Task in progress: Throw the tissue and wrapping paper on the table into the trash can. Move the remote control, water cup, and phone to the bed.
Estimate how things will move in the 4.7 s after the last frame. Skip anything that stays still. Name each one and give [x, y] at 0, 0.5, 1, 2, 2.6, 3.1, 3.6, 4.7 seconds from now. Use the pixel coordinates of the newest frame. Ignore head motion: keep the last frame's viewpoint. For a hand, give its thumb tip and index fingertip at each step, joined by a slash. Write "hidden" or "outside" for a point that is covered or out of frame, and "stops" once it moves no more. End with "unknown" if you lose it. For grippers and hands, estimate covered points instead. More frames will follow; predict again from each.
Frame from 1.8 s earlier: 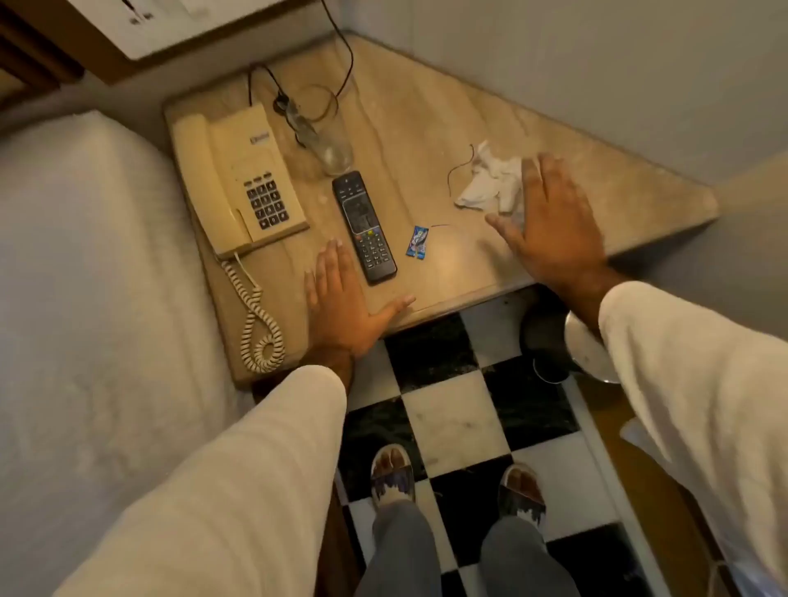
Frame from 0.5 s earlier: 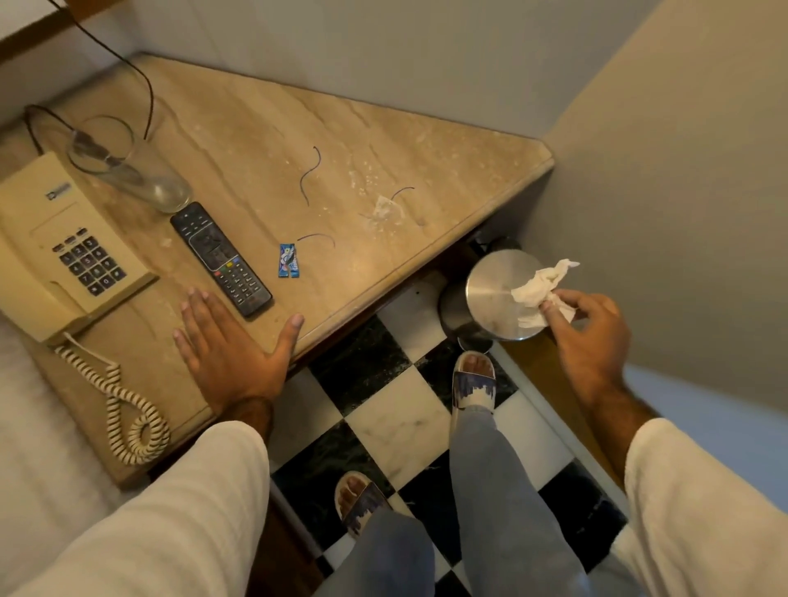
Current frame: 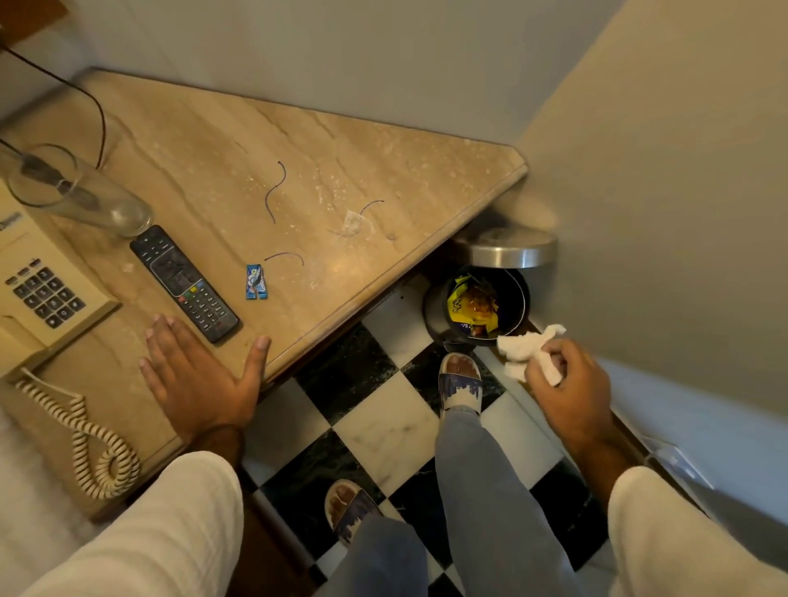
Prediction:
crumpled white tissue: [529, 352] [460, 289] [452, 302] [452, 302] [452, 302] hidden hidden hidden
small blue wrapper: [256, 282] [256, 282] [256, 282] [483, 317] hidden hidden hidden hidden
black remote control: [185, 283] [185, 283] [185, 283] [185, 283] [185, 283] [185, 283] [185, 283] outside
left hand: [255, 337]/[166, 322] [255, 335]/[167, 321] [259, 336]/[168, 321] [260, 335]/[168, 320] [263, 336]/[172, 320] [200, 371]/[123, 347] [172, 359]/[121, 354] outside
right hand: [529, 364]/[538, 357] [490, 299]/[505, 300] [286, 282]/[273, 252] [487, 314]/[490, 307] [432, 331]/[427, 322] [216, 363]/[206, 251] [232, 358]/[222, 257] [238, 348]/[227, 256]

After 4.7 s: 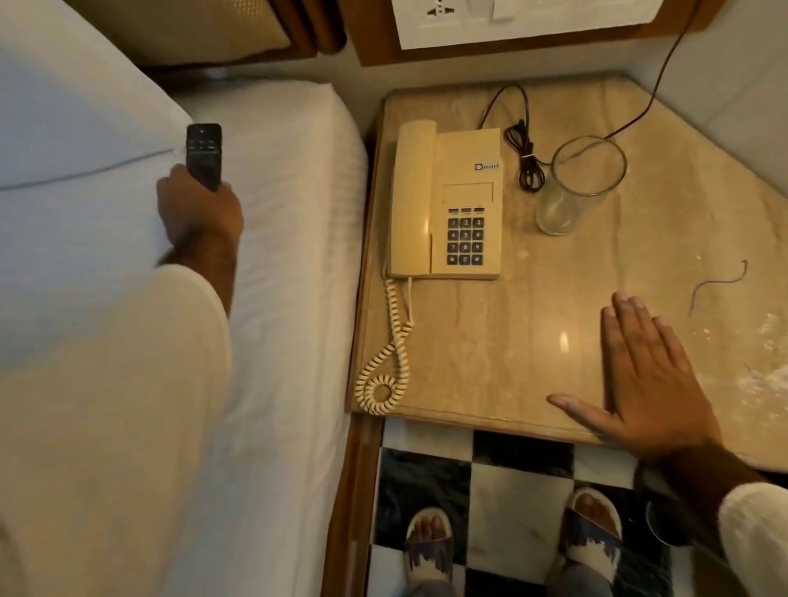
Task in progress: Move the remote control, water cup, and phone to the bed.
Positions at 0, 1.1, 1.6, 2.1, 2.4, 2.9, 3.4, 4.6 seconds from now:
black remote control: [203, 175] [202, 195] stops
clear drinking glass: [576, 187] [572, 184] [326, 118] [232, 168] [224, 185] stops
beige corded telephone: [446, 202] [446, 202] [446, 202] [446, 202] [446, 202] [450, 200] [354, 226] [200, 323]
left hand: [225, 181]/[193, 179] [585, 224]/[547, 187] [361, 148]/[324, 143] [268, 195]/[213, 196] [334, 171]/[277, 150] [418, 214]/[390, 224] [297, 233]/[297, 237] [262, 361]/[215, 327]
right hand: [556, 391]/[613, 306] [558, 385]/[616, 304] [561, 389]/[618, 307] [562, 387]/[616, 306] [564, 385]/[616, 304] [511, 215]/[497, 220] [414, 267]/[408, 249] [419, 321]/[443, 287]

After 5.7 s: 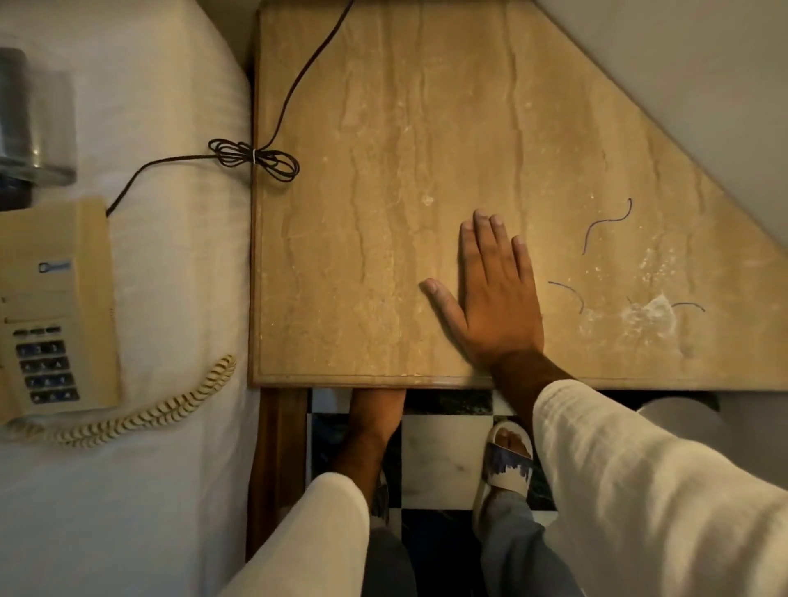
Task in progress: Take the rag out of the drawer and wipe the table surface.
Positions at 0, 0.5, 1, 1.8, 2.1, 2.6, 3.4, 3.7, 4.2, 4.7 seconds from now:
wooden drawer: hidden hidden [418, 427] [431, 470] [431, 470] [431, 470] [420, 418] [414, 395] hidden hidden
red rag: hidden hidden [401, 402] [433, 407] [421, 433] [438, 254] [422, 249] [422, 249] [441, 228] [444, 276]
left hand: [403, 381]/[399, 372] [430, 389]/[446, 398] [428, 472]/[442, 492] [417, 425]/[406, 407] [414, 449]/[416, 431] [404, 278]/[401, 232] [320, 430]/[379, 415] [318, 375]/[385, 366] [312, 241]/[288, 215] [320, 246]/[291, 215]
right hand: [432, 276]/[476, 220] [434, 274]/[477, 219] [433, 275]/[476, 219] [433, 276]/[474, 222] [422, 291]/[426, 252] [473, 258]/[463, 219] [468, 455]/[469, 422] [463, 399]/[457, 374] [359, 197]/[432, 190] [413, 316]/[417, 248]

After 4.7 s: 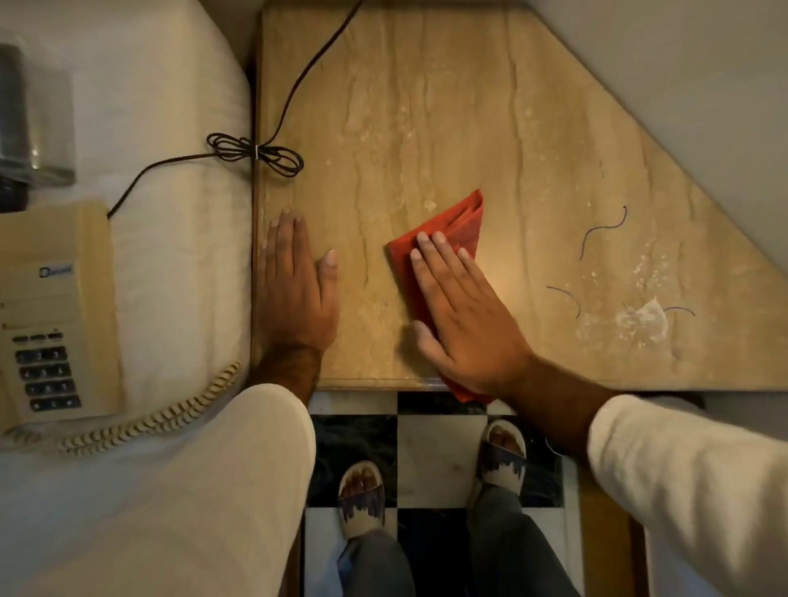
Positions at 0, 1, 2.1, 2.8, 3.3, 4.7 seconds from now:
red rag: [446, 281] [715, 289] [486, 196] [747, 295] [401, 269] [626, 308]
left hand: [325, 251]/[295, 218] [333, 252]/[296, 216] [337, 251]/[296, 216] [342, 252]/[298, 216] [328, 250]/[295, 215] [335, 251]/[296, 215]
right hand: [417, 321]/[420, 253] [682, 275]/[736, 251] [441, 201]/[470, 150] [718, 290]/[783, 274] [369, 301]/[373, 245] [601, 340]/[627, 290]

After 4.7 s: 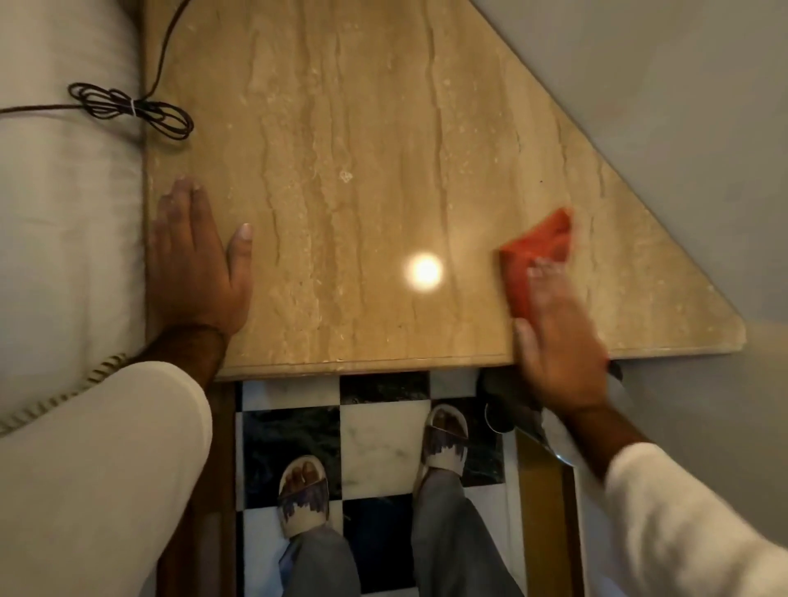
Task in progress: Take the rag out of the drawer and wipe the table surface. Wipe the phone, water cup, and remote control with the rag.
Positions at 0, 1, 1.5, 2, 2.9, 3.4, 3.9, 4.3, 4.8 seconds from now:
beige corded telephone: hidden outside outside outside [134, 130] [221, 66] [208, 7] stops
red rag: [544, 283] [306, 102] [526, 170] [520, 184] [520, 184] [520, 184] [520, 176] [496, 196] [219, 53]
left hand: [238, 225]/[191, 185] [240, 225]/[191, 188] [246, 225]/[196, 189] outside [107, 103]/[107, 93] [183, 41]/[170, 51] [153, 82]/[157, 105] [406, 208]/[374, 190] outside
right hand: [520, 314]/[544, 264] [269, 137]/[262, 76] [483, 165]/[527, 122] outside [292, 141]/[280, 142] [307, 103]/[298, 86] [517, 167]/[543, 144] [473, 201]/[469, 198] [289, 67]/[271, 53]

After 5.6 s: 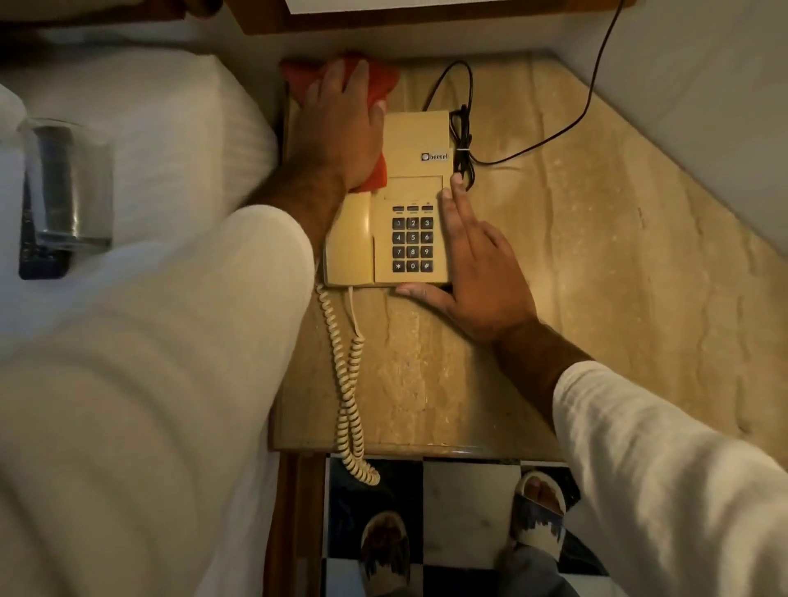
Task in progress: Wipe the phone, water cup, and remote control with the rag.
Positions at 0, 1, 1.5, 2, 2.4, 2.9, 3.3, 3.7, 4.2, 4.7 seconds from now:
clear drinking glass: [69, 187] [69, 187] [69, 187] [69, 187] [69, 187] [69, 187] [69, 187] [69, 187] [60, 167] [222, 200]
red rag: [347, 113] [424, 181] [412, 125] [414, 218] [418, 151] [422, 120] [421, 142] [420, 166] [418, 200] [418, 200]
left hand: [380, 101]/[356, 61] [436, 255]/[434, 202] [435, 165]/[420, 110] [442, 289]/[422, 239] [435, 213]/[421, 168] [435, 172]/[424, 129] unknown
right hand: [398, 282]/[452, 190] [427, 264]/[437, 214] [402, 274]/[449, 191] [421, 264]/[435, 204] [415, 266]/[448, 197] [404, 271]/[451, 190] [398, 276]/[452, 187] unknown

